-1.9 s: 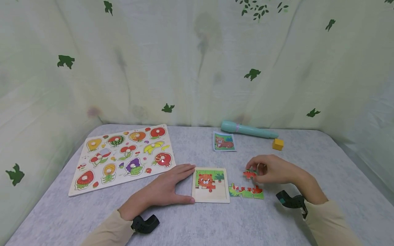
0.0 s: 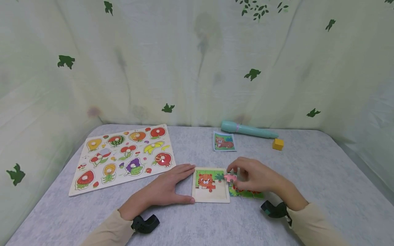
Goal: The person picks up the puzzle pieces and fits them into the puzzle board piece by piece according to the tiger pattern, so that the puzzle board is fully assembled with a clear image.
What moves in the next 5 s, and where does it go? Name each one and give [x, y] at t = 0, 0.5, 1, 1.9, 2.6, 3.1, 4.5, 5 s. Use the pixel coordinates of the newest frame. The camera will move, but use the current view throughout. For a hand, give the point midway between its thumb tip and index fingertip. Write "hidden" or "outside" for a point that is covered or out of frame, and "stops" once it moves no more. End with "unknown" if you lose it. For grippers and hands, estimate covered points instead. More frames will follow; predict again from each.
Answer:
orange tiger back puzzle piece: [231, 178] [226, 181] [222, 182] [219, 184] stops
right hand: [226, 178] [221, 182] [216, 183] [214, 186] [214, 186] [213, 186] [222, 183] [226, 183]

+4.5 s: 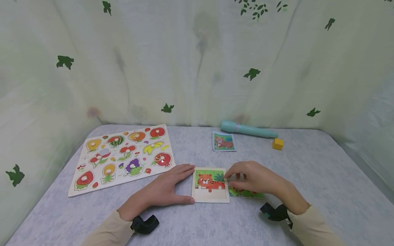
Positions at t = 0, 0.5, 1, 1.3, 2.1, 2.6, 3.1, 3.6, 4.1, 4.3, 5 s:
green foliage corner puzzle piece: [234, 191] [234, 191] [234, 191] [234, 191] [234, 190] [234, 190] [233, 188] [229, 186] [223, 181] [221, 178] [212, 182]
right hand: [222, 183] [226, 183] [228, 187] [229, 189] [228, 192] [229, 192] [228, 190] [224, 186] [218, 181] [216, 179] [207, 183]

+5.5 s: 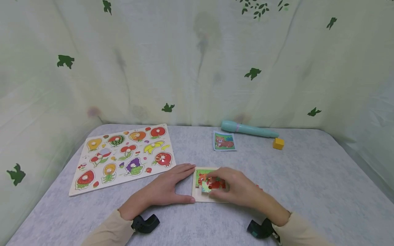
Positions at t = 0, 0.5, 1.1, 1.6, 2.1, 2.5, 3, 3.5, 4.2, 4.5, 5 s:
green foliage corner puzzle piece: [206, 187] [202, 191] stops
right hand: [202, 186] [198, 195] [196, 197] [196, 196] [196, 196] [196, 195] [196, 196] [196, 196] [202, 189] [205, 186] [214, 181]

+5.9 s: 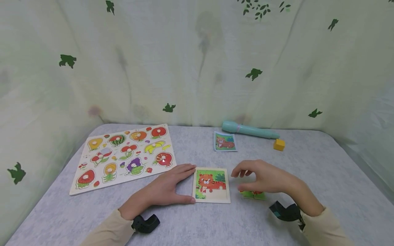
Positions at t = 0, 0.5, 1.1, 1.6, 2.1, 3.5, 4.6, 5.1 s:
tiger front paws puzzle piece: [247, 194] [247, 194] [247, 194] [247, 192] [246, 191] [240, 185] [226, 186] [217, 188]
right hand: [229, 183] [235, 185] [241, 190] [241, 192] [240, 193] [234, 186] [220, 186] [211, 189]

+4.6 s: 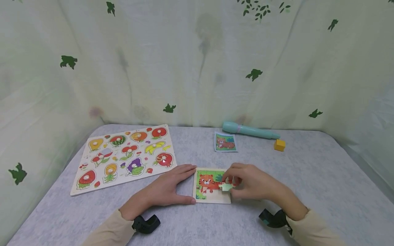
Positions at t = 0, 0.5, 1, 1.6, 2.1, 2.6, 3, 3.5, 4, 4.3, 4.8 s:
tiger front paws puzzle piece: [226, 186] [218, 188] [213, 192] [211, 194] stops
right hand: [221, 187] [212, 189] [208, 193] [205, 195] stops

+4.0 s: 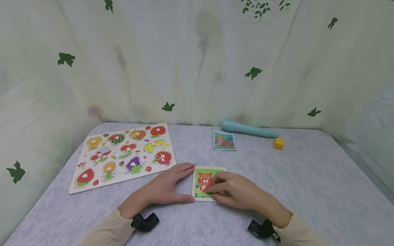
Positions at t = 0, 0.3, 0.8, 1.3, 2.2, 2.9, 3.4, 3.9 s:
right hand: [204, 195] [203, 194] [203, 194] [208, 190] [226, 185] [238, 183] [244, 186] [247, 187]

